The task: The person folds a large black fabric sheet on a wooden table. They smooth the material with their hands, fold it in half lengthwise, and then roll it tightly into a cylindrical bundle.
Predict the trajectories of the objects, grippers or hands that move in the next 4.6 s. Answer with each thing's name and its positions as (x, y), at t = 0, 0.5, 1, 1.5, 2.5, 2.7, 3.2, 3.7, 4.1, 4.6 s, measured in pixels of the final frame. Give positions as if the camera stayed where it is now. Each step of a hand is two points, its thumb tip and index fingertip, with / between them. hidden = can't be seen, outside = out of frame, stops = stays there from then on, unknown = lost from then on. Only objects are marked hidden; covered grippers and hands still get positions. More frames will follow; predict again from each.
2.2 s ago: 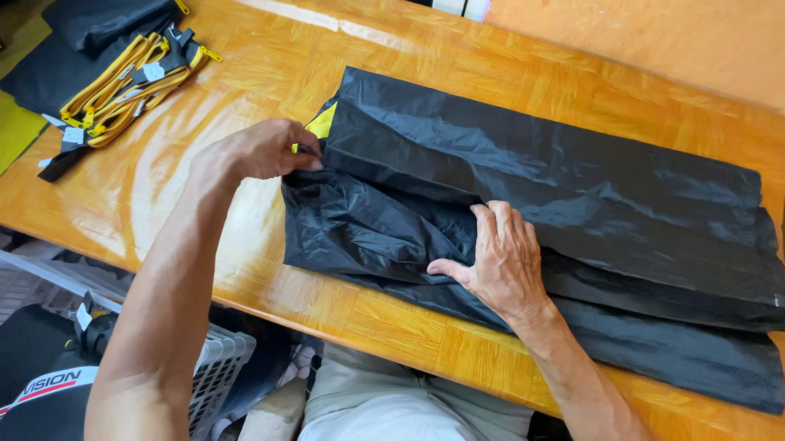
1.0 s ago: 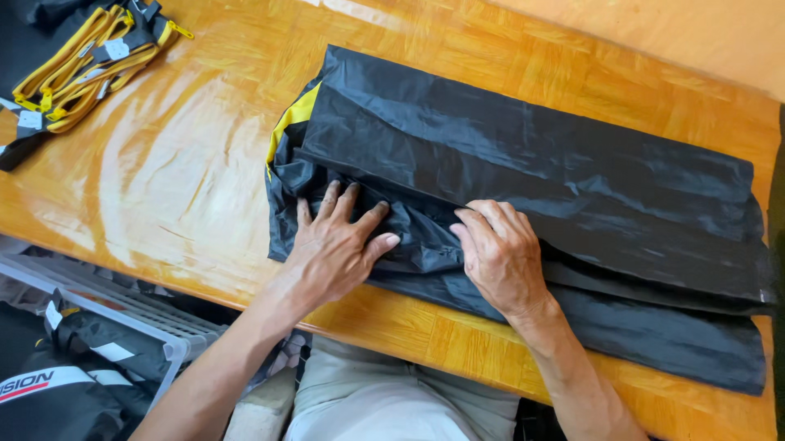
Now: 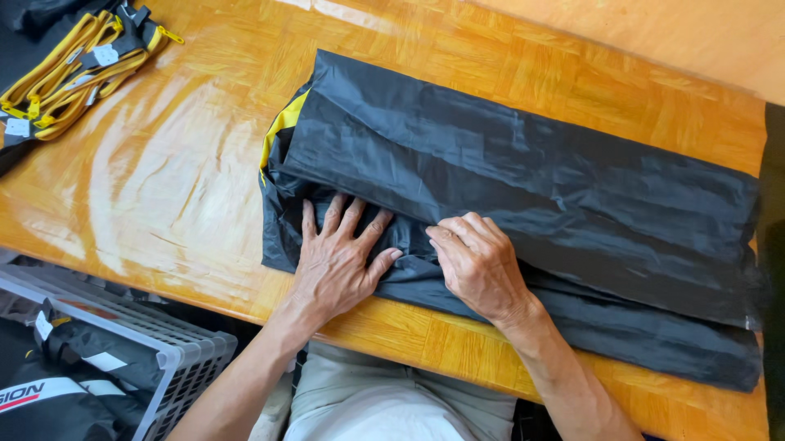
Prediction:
large black fabric sheet with yellow trim: (509, 224) (506, 231) (504, 237) (499, 239) (506, 231) (509, 230) (516, 237) (513, 238) (510, 238) (506, 235)
left hand: (398, 252)/(391, 210) (395, 253)/(381, 213) (389, 257)/(374, 217) (357, 273)/(340, 202) (378, 269)/(350, 257) (348, 212)/(304, 184) (307, 17)/(342, 80) (340, 109)/(328, 83) (349, 119)/(348, 93) (351, 120)/(345, 96)
right hand: (433, 236)/(429, 234) (441, 260)/(425, 255) (418, 291)/(415, 284) (419, 289)/(420, 284) (420, 208)/(456, 147) (415, 218)/(458, 148) (412, 220)/(458, 146) (410, 227)/(451, 157) (396, 256)/(413, 174) (358, 279)/(357, 270)

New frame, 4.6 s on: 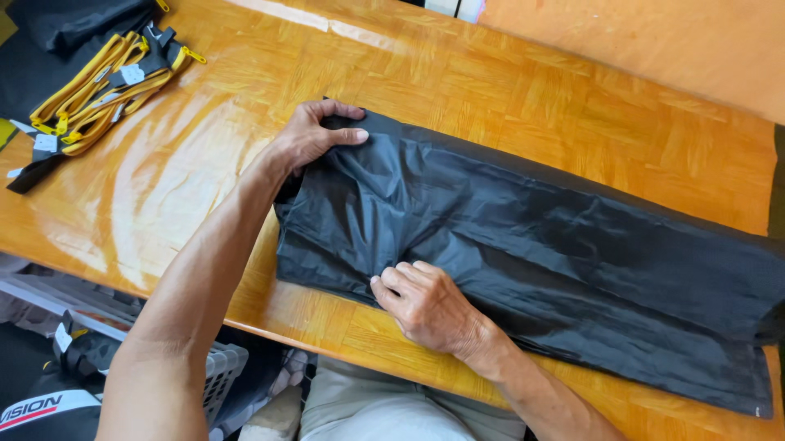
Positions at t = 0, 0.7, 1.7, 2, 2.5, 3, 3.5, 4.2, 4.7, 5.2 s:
large black fabric sheet with yellow trim: (521, 255) (524, 260) (521, 253) (523, 253) (523, 252) (528, 246) (539, 234) (554, 232) (537, 227) (532, 231)
left hand: (368, 140)/(362, 115) (365, 153)/(351, 96) (306, 256)/(277, 241) (306, 260)/(297, 243) (298, 270)/(290, 250) (307, 242)/(308, 230) (326, 223)/(331, 201) (470, 192)/(461, 144) (473, 197)/(456, 146) (355, 48)/(332, 79)
right hand: (376, 298)/(374, 288) (378, 217)/(399, 151) (381, 226)/(401, 143) (383, 225)/(406, 141) (450, 229)/(479, 141) (482, 234)/(510, 158) (447, 303)/(441, 230) (450, 302)/(441, 232) (458, 180)/(488, 130) (438, 198)/(483, 138)

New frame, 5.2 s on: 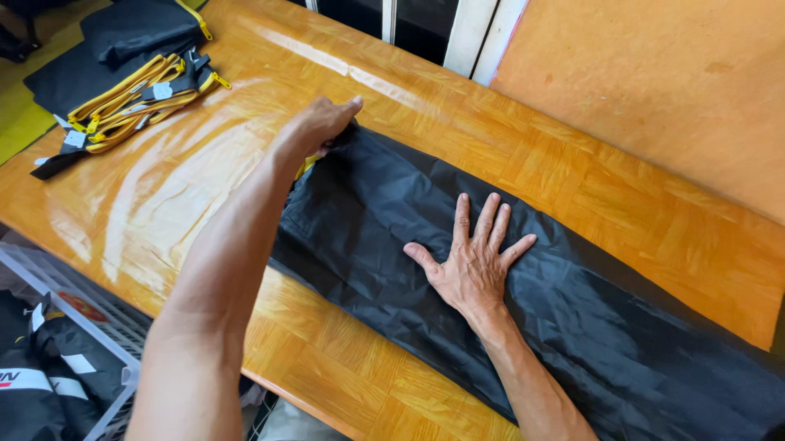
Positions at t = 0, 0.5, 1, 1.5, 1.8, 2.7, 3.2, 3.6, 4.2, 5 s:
large black fabric sheet with yellow trim: (503, 300) (518, 309) (515, 310) (504, 302) (492, 298) (479, 292) (480, 290) (476, 290) (481, 287) (490, 291)
left hand: (360, 96)/(339, 119) (385, 117)/(363, 111) (382, 130)/(377, 127) (385, 166)/(377, 124) (383, 162)/(378, 126) (408, 168)/(408, 124) (403, 227)/(388, 173) (388, 281)/(394, 221) (390, 276)/(392, 218) (451, 199)/(441, 159)
right hand: (408, 250)/(464, 200) (405, 257)/(460, 204) (408, 262)/(458, 205) (402, 256)/(461, 193) (377, 231)/(403, 174) (375, 246)/(404, 175) (381, 243)/(404, 175) (381, 245)/(403, 175) (379, 239)/(406, 169) (393, 243)/(443, 163)

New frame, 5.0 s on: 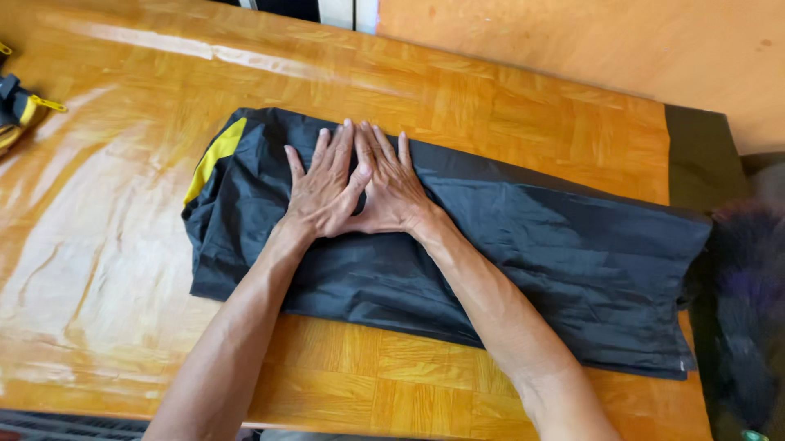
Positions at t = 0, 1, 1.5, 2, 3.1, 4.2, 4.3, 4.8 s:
large black fabric sheet with yellow trim: (442, 243) (418, 237) (433, 242) (446, 247) (464, 244) (459, 249) (459, 249) (450, 245)
left hand: (376, 165)/(352, 125) (403, 205)/(363, 141) (401, 208)/(362, 143) (368, 172)/(342, 135) (261, 104)/(244, 102) (330, 161)/(265, 109) (332, 171)/(283, 106) (341, 219)/(296, 151)
right hand: (332, 228)/(355, 129) (551, 222)/(613, 182) (461, 178)/(505, 135) (369, 178)/(374, 144) (337, 217)/(373, 145) (336, 232)/(370, 144) stops

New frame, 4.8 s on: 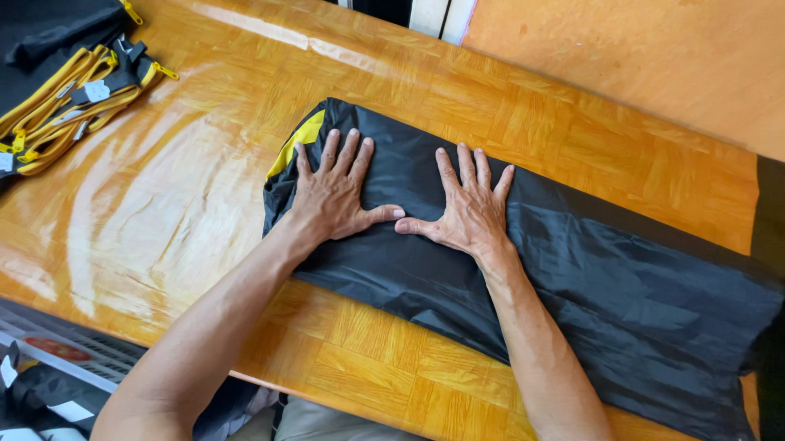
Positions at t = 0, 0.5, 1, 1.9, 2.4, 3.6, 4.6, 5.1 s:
large black fabric sheet with yellow trim: (505, 260) (496, 261) (490, 253) (478, 257) (476, 257) (464, 255) stops
left hand: (403, 215)/(370, 144) (435, 276)/(423, 192) (435, 299)/(432, 199) (468, 206)/(460, 167) (471, 220)/(462, 170) (476, 246)/(461, 170) stops
right hand: (395, 226)/(440, 150) (403, 227)/(441, 149) (401, 230)/(429, 182) (455, 199)/(479, 164) (595, 220)/(629, 208) (649, 235)/(692, 236) (623, 231)/(668, 213) (651, 228)/(704, 231)

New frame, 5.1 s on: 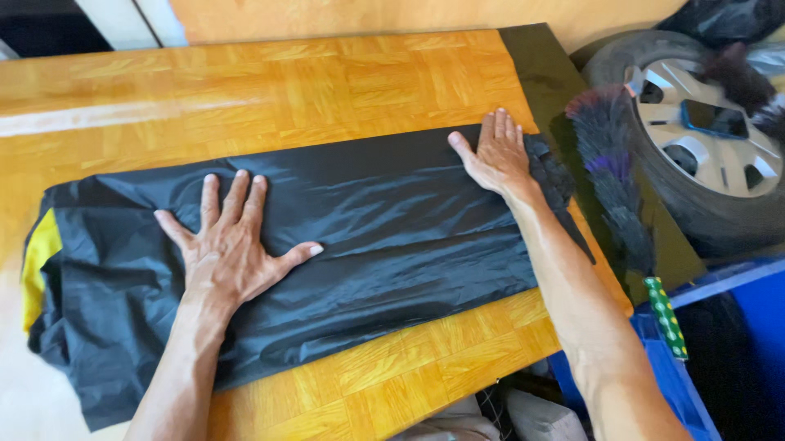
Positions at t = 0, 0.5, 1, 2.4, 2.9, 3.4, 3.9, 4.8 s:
large black fabric sheet with yellow trim: (325, 251) (341, 244) (355, 243) (367, 236) (363, 240) (358, 245) (347, 250) (354, 244)
left hand: (320, 245)/(260, 178) (311, 250)/(257, 179) (244, 214)/(202, 175) (59, 184)/(68, 168) (233, 197)/(204, 167) (227, 218)/(165, 182) (241, 313)/(155, 271) (236, 199)/(195, 156)
right hand: (453, 135)/(491, 114) (245, 194)/(245, 162) (247, 207)/(235, 169) (222, 262)/(226, 175) (226, 261)/(227, 179) (227, 264)/(226, 176) (224, 263)/(222, 179) (232, 263)/(226, 177)

